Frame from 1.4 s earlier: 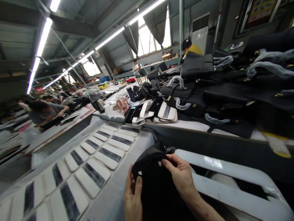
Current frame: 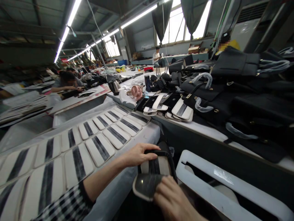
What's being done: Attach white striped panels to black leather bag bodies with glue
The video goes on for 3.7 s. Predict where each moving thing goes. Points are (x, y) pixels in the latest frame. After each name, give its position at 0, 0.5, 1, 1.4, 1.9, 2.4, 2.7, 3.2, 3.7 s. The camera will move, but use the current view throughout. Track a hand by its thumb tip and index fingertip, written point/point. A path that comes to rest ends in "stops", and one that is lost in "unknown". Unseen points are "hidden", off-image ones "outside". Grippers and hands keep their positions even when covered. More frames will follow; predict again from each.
black leather bag body: (154, 175) (160, 183) (160, 176) (160, 176) (158, 175) (159, 176) (159, 175) (157, 174) (152, 177)
left hand: (157, 156)/(162, 150) (157, 146)/(162, 149) (160, 148)/(163, 149) (159, 150)/(161, 148) (160, 156)/(160, 147) (158, 152)/(160, 147) (157, 151)/(158, 147) (151, 150)/(149, 145) (140, 161)/(142, 161)
right hand: (160, 194)/(156, 201) (174, 161)/(173, 169) (172, 158)/(173, 169) (170, 157)/(174, 160) (170, 156)/(171, 153) (167, 150)/(169, 156) (167, 155)/(170, 155) (169, 153)/(169, 158) (165, 157)/(166, 158)

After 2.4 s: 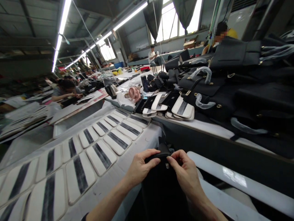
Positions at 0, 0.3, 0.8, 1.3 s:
black leather bag body: (162, 187) (162, 185) (160, 184) (155, 187)
left hand: (159, 159)/(161, 153) (158, 158)/(159, 153) (151, 157)/(149, 151) (140, 170)/(143, 169)
right hand: (169, 156)/(172, 162) (169, 161)/(173, 160) (172, 159)/(172, 163) (168, 163)/(169, 164)

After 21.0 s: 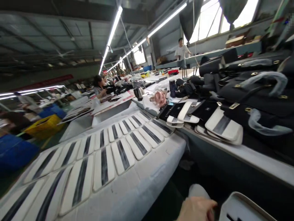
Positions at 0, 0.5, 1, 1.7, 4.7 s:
left hand: outside/(218, 214) (163, 145)/(163, 144) (185, 114)/(180, 112) (204, 123)/(201, 119) (213, 133)/(207, 129)

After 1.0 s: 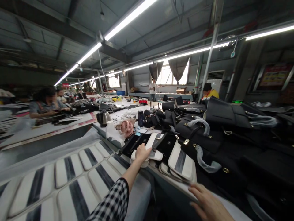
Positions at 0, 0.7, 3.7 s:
left hand: (150, 149)/(145, 146) (166, 162)/(163, 156) (174, 175)/(169, 169)

